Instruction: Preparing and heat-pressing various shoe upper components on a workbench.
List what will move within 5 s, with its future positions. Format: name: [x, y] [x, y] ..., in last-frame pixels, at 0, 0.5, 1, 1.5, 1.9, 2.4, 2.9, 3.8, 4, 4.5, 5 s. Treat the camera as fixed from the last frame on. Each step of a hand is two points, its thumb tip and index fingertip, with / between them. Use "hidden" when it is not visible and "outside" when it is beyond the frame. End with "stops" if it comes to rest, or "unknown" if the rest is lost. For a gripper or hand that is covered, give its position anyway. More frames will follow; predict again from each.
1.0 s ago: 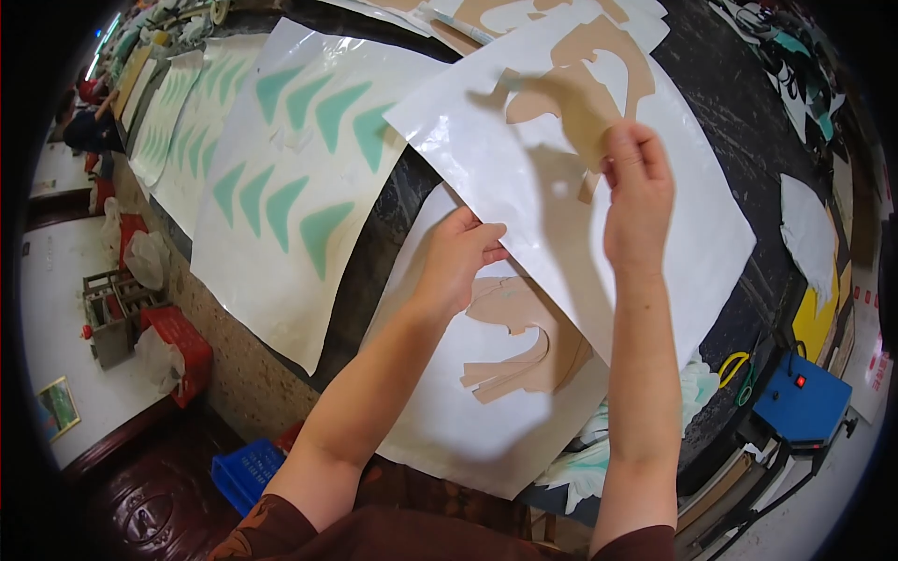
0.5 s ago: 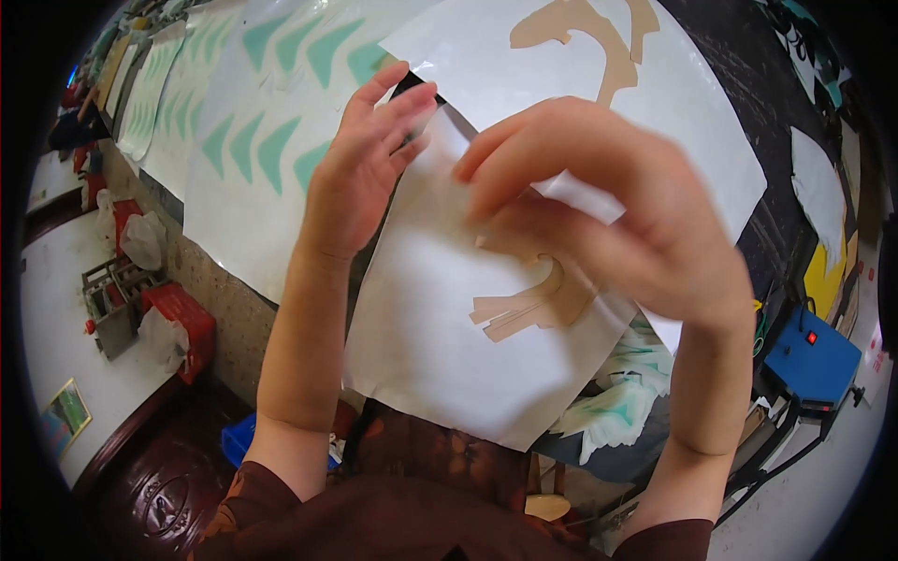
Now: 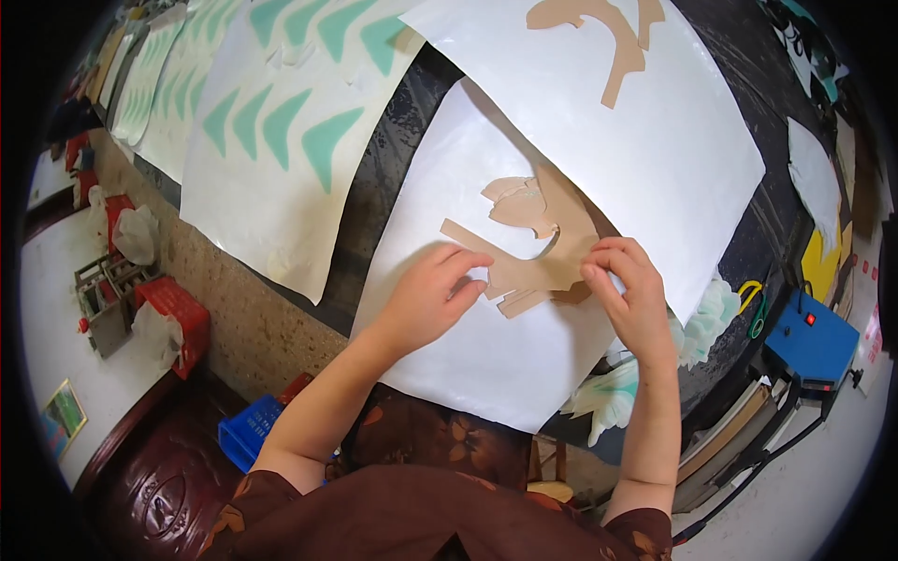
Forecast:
large glossy white sheet: [617, 126] [617, 126] [590, 75] [574, 93] [567, 112] [553, 116] [557, 119] [560, 117] [560, 129] [610, 113] [672, 144]
tan curved shoe upper piece: [558, 255] [576, 244] [555, 284] stops
tan curved shoe upper piece: [603, 17] [603, 17] [592, 21] [579, 38] [592, 10] [583, 15] [584, 10] [588, 12] [591, 12] outside hidden
left hand: [481, 290]/[489, 270] [513, 280]/[509, 263] [541, 134]/[534, 124] [526, 169]/[528, 168] [533, 214]/[540, 212] [530, 222]/[539, 226] [523, 224]/[532, 222] [518, 214]/[525, 212] [518, 213]/[525, 209] [527, 164]/[540, 184] [446, 97]/[476, 90]
right hand: [591, 272]/[589, 264] [604, 236]/[600, 221] [601, 15]/[609, 9] [597, 25]/[593, 24] outside outside outside outside [609, 2]/outside outside unknown

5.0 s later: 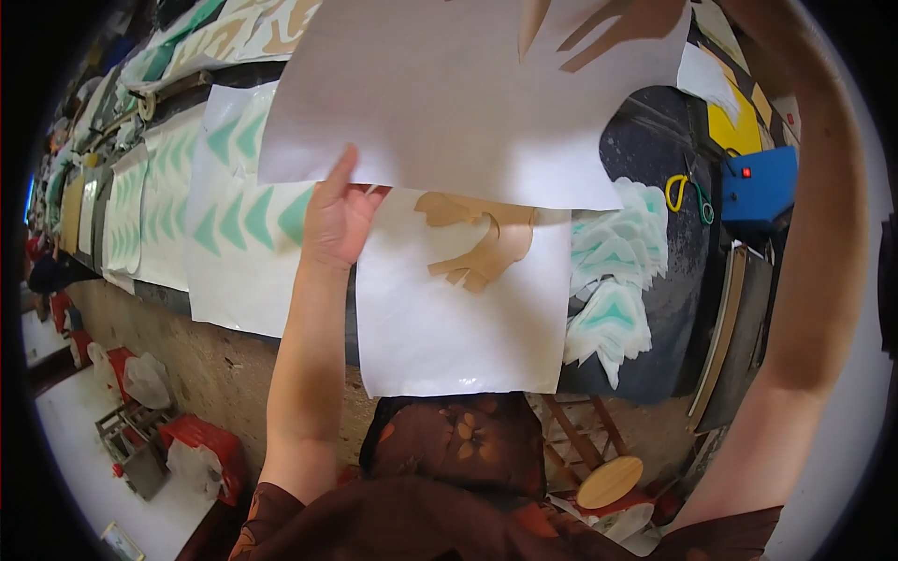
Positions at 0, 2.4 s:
large glossy white sheet: [463, 98] [262, 370]
right hand: outside [760, 432]/[777, 416]

